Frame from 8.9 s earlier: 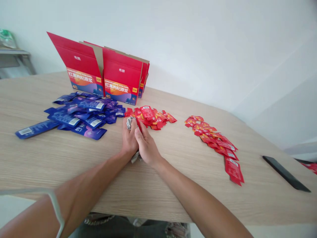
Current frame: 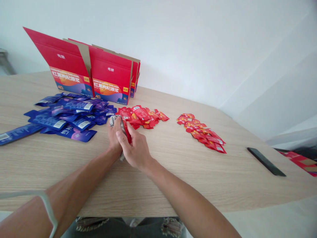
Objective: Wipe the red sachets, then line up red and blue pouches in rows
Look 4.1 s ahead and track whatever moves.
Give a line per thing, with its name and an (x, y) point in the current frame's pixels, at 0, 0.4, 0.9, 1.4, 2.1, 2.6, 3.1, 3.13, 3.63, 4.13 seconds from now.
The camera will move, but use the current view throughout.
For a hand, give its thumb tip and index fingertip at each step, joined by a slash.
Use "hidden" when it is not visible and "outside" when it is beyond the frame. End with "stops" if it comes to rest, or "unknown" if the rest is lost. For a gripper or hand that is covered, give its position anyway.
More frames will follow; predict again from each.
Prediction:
grey striped cloth: hidden (126, 137) (126, 136) (131, 136) (130, 138) (131, 138) (140, 144) (140, 145) (125, 136) (132, 142)
red sachet: (127, 132) (140, 115) (141, 114) hidden hidden hidden hidden hidden hidden hidden
red sachet: hidden hidden hidden (181, 120) (159, 141) (153, 134) (144, 127) (143, 125) (132, 133) (138, 133)
right hand: (118, 132)/(118, 122) (145, 114)/(144, 110) (145, 113)/(145, 109) (173, 120)/(180, 119) (155, 128)/(166, 124) (152, 138)/(152, 129) (144, 125)/(143, 111) (141, 125)/(141, 112) (123, 137)/(126, 121) (137, 124)/(139, 116)

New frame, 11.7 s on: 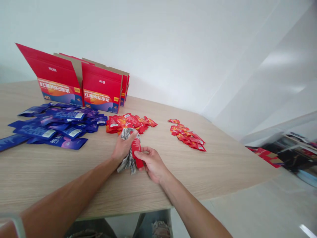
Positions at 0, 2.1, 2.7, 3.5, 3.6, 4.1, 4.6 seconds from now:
grey striped cloth: (128, 152) (137, 152) (130, 147) (121, 141) (122, 139) (127, 141) (127, 143)
red sachet: (174, 121) (167, 130) (163, 123) (127, 133) (128, 133) (134, 133) (140, 133)
left hand: (140, 130)/(135, 135) (144, 133)/(139, 142) unknown
right hand: (135, 151)/(139, 151) (166, 132)/(166, 129) (160, 123)/(161, 114) (126, 134)/(125, 126) (129, 134)/(128, 126) (131, 132)/(125, 131) (142, 121)/(144, 117)

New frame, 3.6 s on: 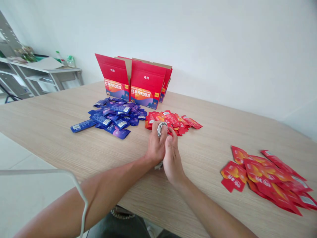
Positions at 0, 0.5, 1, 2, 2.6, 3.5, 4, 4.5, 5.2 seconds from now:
grey striped cloth: (161, 139) (165, 141) (165, 144) hidden (162, 142) (165, 144) (165, 143) (165, 144) (165, 146)
red sachet: (169, 134) (176, 135) (181, 135) (192, 131) (184, 125) hidden hidden hidden hidden
red sachet: (282, 165) (282, 165) (282, 165) (282, 165) (282, 165) (276, 156) (232, 145) (168, 129) hidden
left hand: (166, 126)/(166, 129) (172, 130)/(170, 135) (167, 120)/(167, 126) unknown
right hand: (170, 135)/(167, 125) (172, 133)/(163, 129) (187, 122)/(188, 116) (185, 125)/(190, 113) (183, 118)/(185, 117) (271, 154)/(288, 155) unknown

